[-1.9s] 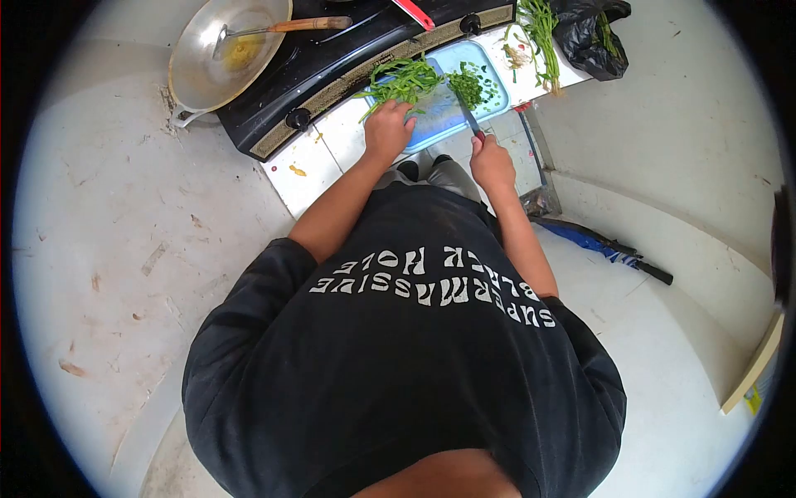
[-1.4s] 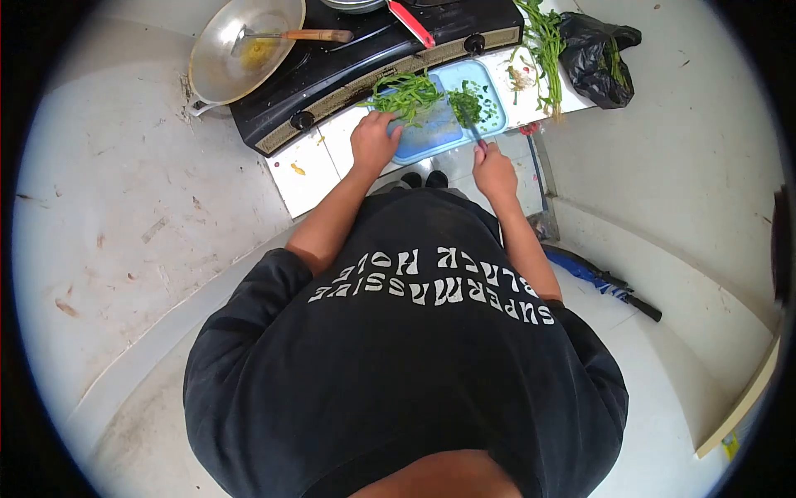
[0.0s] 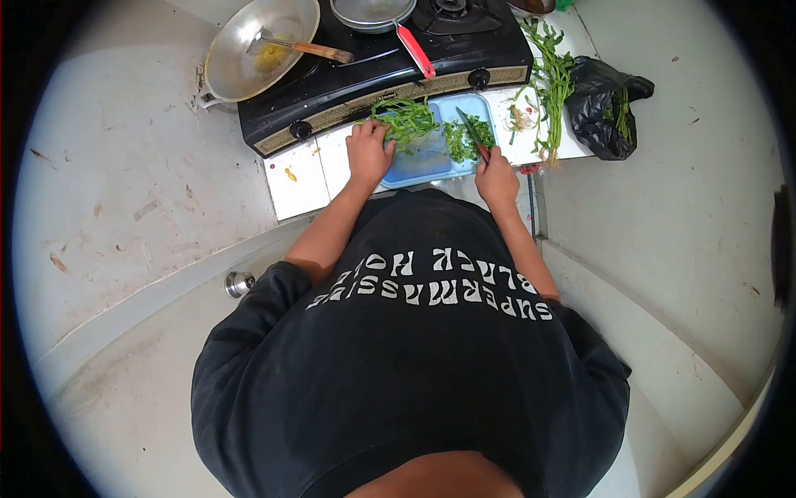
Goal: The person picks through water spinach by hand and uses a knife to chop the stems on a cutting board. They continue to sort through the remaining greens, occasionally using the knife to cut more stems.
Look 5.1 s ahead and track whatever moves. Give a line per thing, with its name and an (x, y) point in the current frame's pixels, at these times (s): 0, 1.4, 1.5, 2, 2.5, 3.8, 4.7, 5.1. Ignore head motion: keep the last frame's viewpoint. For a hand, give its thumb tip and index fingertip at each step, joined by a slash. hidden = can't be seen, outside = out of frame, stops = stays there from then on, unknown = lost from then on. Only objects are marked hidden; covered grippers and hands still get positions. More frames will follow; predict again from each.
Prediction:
red-handled kitchen knife: (474, 136) (471, 144) (470, 143) (469, 147) (477, 150) (458, 147) (457, 152) (442, 169)
thick water spinach stem: hidden hidden hidden hidden (392, 116) (383, 128) (373, 138) (344, 147)
left hand: (392, 143)/(388, 128) (395, 142)/(394, 129) (390, 140)/(389, 125) (383, 142)/(386, 132) (399, 127)/(394, 121) (387, 131)/(384, 124) (378, 140)/(372, 135) (350, 150)/(343, 144)
right hand: (482, 164)/(492, 157) (483, 172)/(488, 160) (481, 171)/(487, 159) (480, 174)/(485, 163) (486, 178)/(493, 165) (466, 155)/(459, 162) (464, 169)/(470, 167) (453, 185)/(457, 175)

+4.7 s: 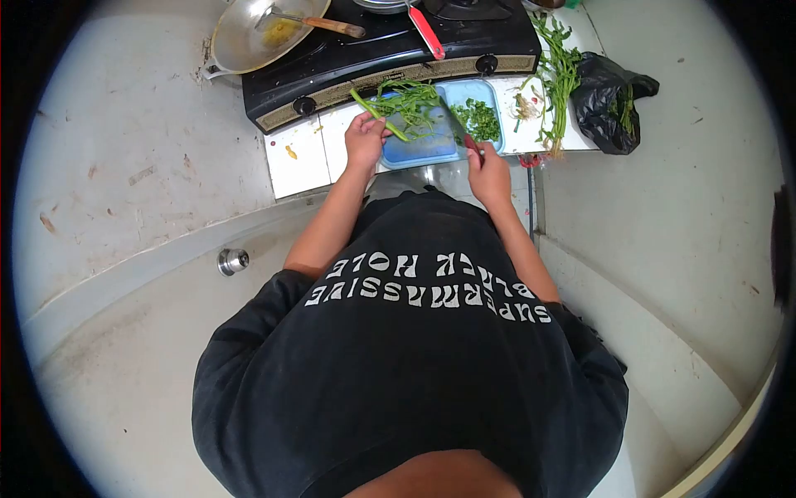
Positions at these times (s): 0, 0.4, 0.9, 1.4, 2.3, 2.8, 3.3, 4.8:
red-handled kitchen knife: (463, 133) (447, 149) (421, 151) (428, 135) (448, 156) (446, 161) (440, 162) (434, 157)
thick water spinach stem: (378, 117) (348, 124) (331, 131) (344, 121) (397, 124) (418, 128) (423, 135) hidden
left hand: (383, 119)/(377, 114) (354, 127)/(347, 121) (336, 132)/(328, 128) (348, 125)/(346, 121) (381, 118)/(358, 93) (418, 137)/(424, 129) (421, 141)/(426, 136) (424, 145)/(426, 142)
right hand: (469, 151)/(475, 150) (458, 165)/(462, 156) (442, 156)/(443, 148) (445, 148)/(450, 141) (447, 188)/(451, 188) (440, 182)/(445, 186) (437, 183)/(442, 190) (431, 173)/(438, 184)

